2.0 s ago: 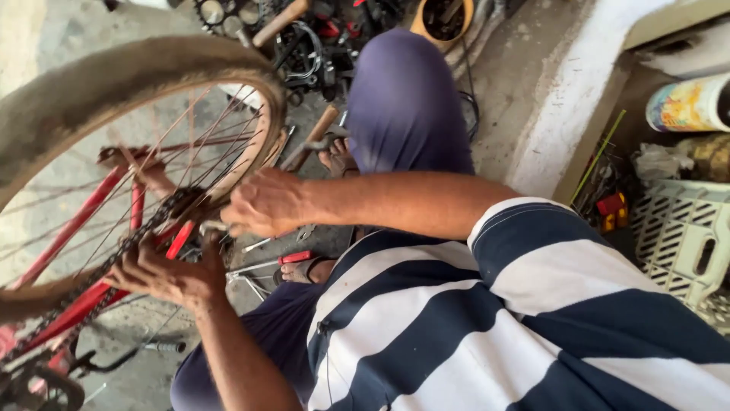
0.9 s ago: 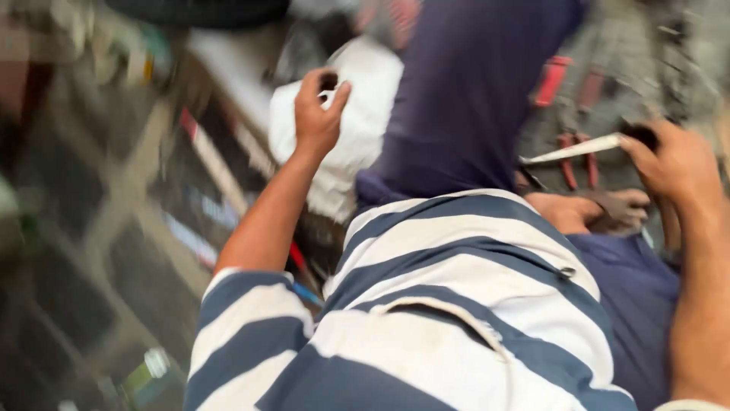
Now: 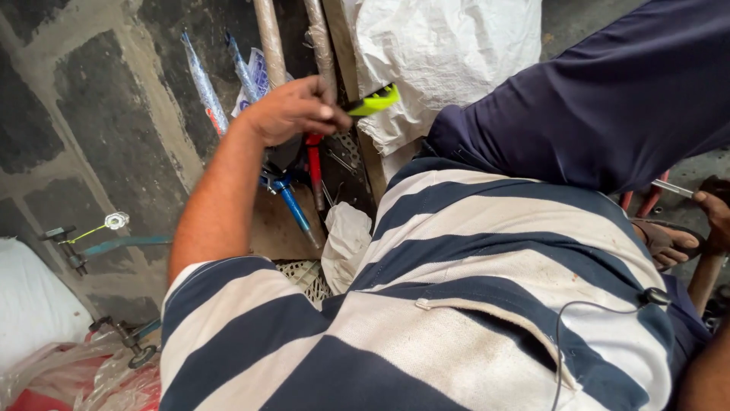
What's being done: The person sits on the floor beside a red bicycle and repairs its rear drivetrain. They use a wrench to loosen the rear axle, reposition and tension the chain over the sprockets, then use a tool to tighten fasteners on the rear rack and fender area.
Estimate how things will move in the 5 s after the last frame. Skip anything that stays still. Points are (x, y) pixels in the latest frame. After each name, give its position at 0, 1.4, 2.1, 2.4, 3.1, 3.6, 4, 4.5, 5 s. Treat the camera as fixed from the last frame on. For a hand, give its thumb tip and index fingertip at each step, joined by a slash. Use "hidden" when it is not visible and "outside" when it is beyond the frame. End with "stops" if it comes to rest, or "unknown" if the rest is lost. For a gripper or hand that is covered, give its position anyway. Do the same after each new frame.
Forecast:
silver offset ring wrench: (681, 191) (603, 139) (655, 166) (643, 164) (619, 161) stops
black and neon green plastic piece: (367, 103) (317, 46) hidden hidden hidden hidden hidden hidden hidden
left hand: (330, 112)/(335, 103) (331, 102)/(333, 86) outside outside outside outside outside outside outside
right hand: (669, 203)/(691, 198) (671, 179)/(690, 171) outside outside outside outside outside outside outside

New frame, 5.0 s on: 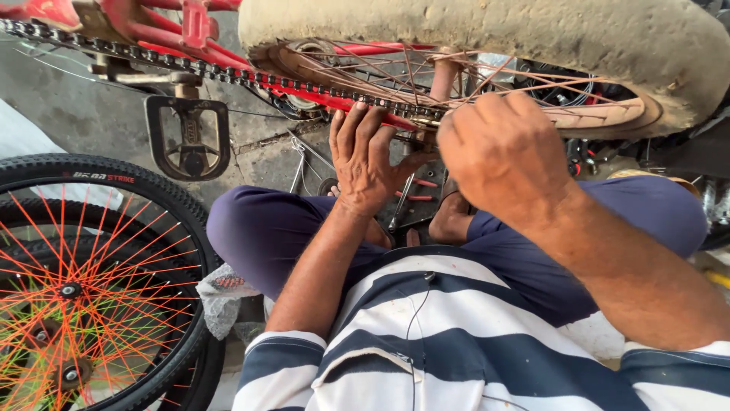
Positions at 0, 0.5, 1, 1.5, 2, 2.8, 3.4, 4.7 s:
red bicycle: (325, 69) (327, 70) (321, 70) (317, 72) (316, 74) (313, 76) (310, 81) (305, 80)
flat multi-hole wrench: (439, 129) (461, 132) (447, 131) (475, 149) (484, 141) (468, 140) (489, 146) (469, 147)
left hand: (429, 155)/(393, 122) (426, 152)/(387, 120) (424, 153)/(384, 125) (421, 156)/(384, 127) (425, 158)/(384, 128) (426, 159)/(385, 132) (428, 162)/(390, 134) (422, 161)/(382, 136)
right hand: (460, 143)/(459, 128) (485, 140)/(477, 121) (453, 136)/(455, 129) (494, 151)/(480, 146) (503, 150)/(499, 138) (476, 147)/(479, 138) (487, 147)/(509, 141) (486, 155)/(484, 147)

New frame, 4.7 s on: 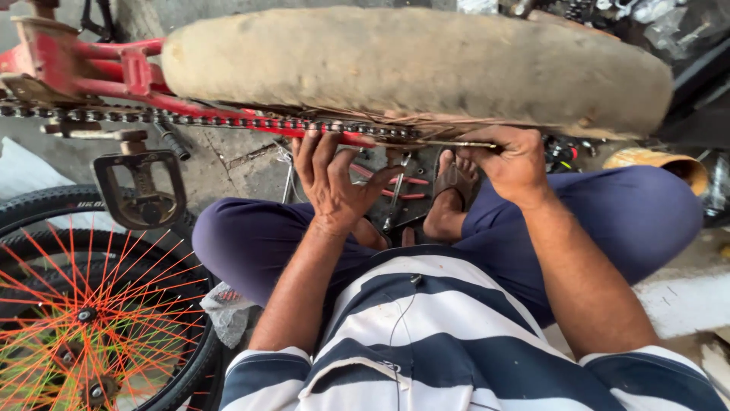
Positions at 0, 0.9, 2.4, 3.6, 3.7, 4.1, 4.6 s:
red bicycle: (268, 97) (288, 74) (285, 74) (278, 84) (276, 86) stops
flat multi-hole wrench: (447, 144) (460, 190) (469, 137) (441, 135) (430, 133) stops
left hand: (398, 164)/(350, 146) (405, 178)/(406, 161) (391, 158)/(359, 130) (404, 158)/(355, 141) (403, 158)/(357, 140) (399, 154)/(357, 140) (405, 159)/(359, 144)
right hand: (464, 150)/(462, 142) (477, 195)/(478, 167) (492, 141)/(489, 129) (462, 135)/(460, 125) (444, 141)/(442, 125) (440, 141)/(439, 127) (463, 142)/(457, 131)

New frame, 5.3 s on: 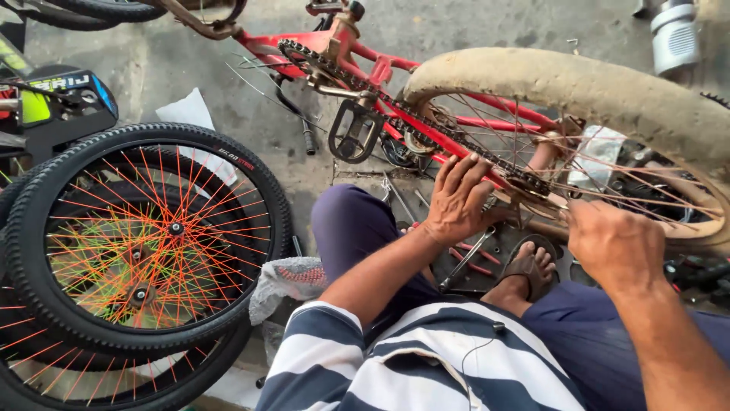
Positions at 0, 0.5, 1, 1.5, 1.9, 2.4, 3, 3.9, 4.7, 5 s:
red bicycle: (445, 120) (450, 117) (454, 136) (456, 138) (443, 123) (447, 118) (451, 117) (450, 122) (457, 126) (461, 126)
silver offset ring wrench: (465, 259) (465, 259) (465, 259) (474, 262) (472, 269) (504, 231) (544, 242) (546, 248) (545, 275) (569, 257)
flat multi-hole wrench: (561, 209) (562, 204) (581, 240) (469, 283) stops
left hand: (508, 212)/(489, 181) (510, 206)/(493, 176) (415, 128)/(406, 137) (418, 131)/(391, 107) (436, 138)/(424, 86) (437, 126)/(413, 81) (439, 126)/(418, 83) (432, 125)/(411, 82) (440, 129)/(416, 83) (442, 129)/(416, 81)
right hand: (568, 215)/(575, 215) (581, 207)/(584, 214) (589, 243)/(605, 242) (473, 257)/(470, 247) (469, 272)/(462, 261) (511, 250)/(520, 234) (541, 254)/(560, 243) (542, 249)/(556, 255) (547, 283)/(557, 276) (569, 257)/(588, 264)

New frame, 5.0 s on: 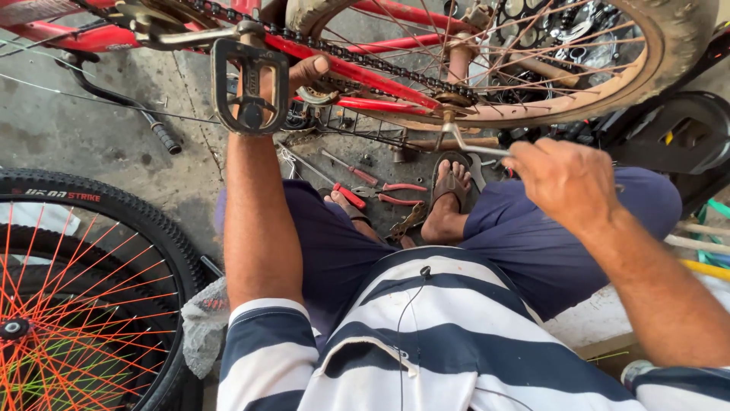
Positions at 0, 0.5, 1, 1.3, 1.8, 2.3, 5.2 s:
silver offset ring wrench: (525, 156) (456, 159) (473, 157) (534, 147) (505, 155) (504, 154) (499, 159)
left hand: (329, 68)/(273, 16) (326, 68)/(277, 22) (328, 64)/(296, 4) (330, 68)/(292, 7) (337, 66)/(291, 19) (221, 62)/(177, 48) unknown
right hand: (500, 160)/(517, 159) (447, 149)/(447, 148) (458, 164)/(464, 158) (494, 156)/(494, 144) (469, 140)/(483, 137) (462, 140)/(479, 140) (464, 138)/(476, 137)

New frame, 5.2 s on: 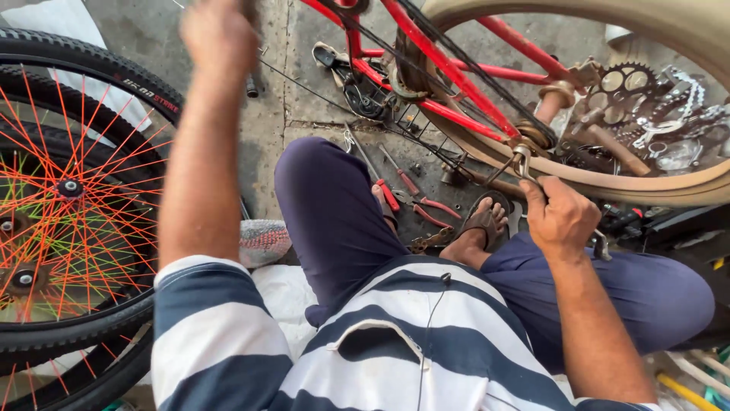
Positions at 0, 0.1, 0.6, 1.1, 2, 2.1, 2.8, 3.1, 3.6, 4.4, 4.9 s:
red bicycle: hidden (448, 63) (443, 53) (442, 56) (440, 54) (442, 52) (441, 53) (436, 58) (430, 58) (416, 71) (424, 74)
silver offset ring wrench: (557, 205) (555, 204) (555, 204) (556, 205) (553, 204) (553, 205) (553, 206) (551, 204) (551, 203) (493, 200) (549, 212)
right hand: (523, 180)/(535, 184) (523, 180)/(535, 185) (520, 179)/(533, 182) (519, 179)/(533, 184) (518, 180)/(532, 187) (517, 181)/(531, 187) (515, 181)/(530, 186) (515, 181)/(530, 186) (512, 182)/(526, 186) (485, 190)/(481, 190) (533, 218)/(550, 225)

